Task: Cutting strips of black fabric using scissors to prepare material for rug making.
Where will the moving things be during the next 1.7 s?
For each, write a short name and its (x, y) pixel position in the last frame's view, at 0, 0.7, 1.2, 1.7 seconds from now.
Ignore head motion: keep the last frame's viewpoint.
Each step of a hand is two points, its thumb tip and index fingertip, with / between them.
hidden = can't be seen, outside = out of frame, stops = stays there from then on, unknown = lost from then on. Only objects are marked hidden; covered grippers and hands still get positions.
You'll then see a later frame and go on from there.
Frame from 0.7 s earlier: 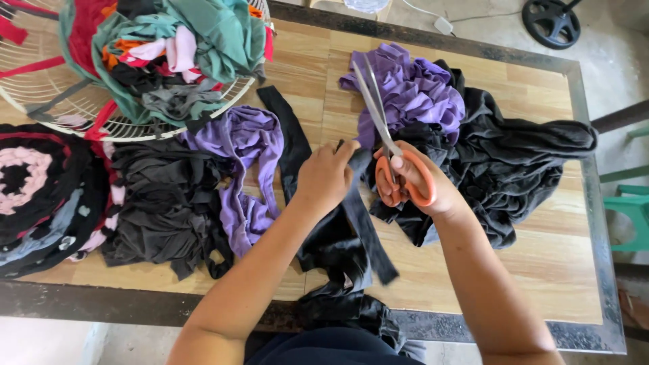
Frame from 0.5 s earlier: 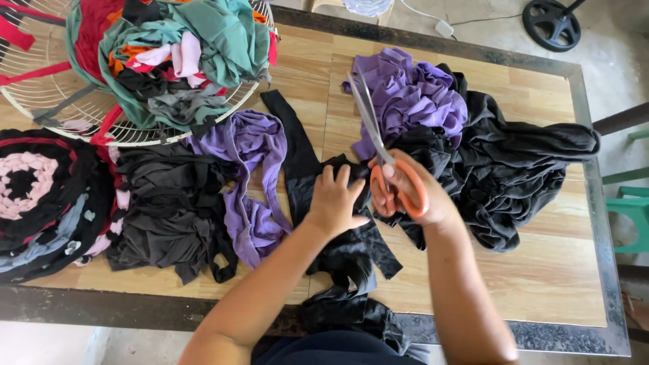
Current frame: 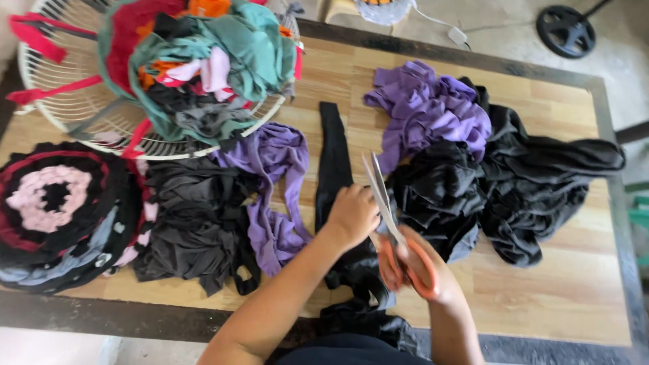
orange-handled scissors: (396, 235) (406, 185) (371, 150) (375, 171)
long black fabric piece: (353, 264) (359, 274) (346, 240) (346, 231)
left hand: (377, 218)/(380, 205) (388, 220)/(389, 192) (338, 205)/(343, 189) (343, 199)/(340, 192)
right hand: (407, 247)/(381, 251) (407, 195)/(397, 196) (371, 172)/(380, 158) (378, 195)/(389, 179)

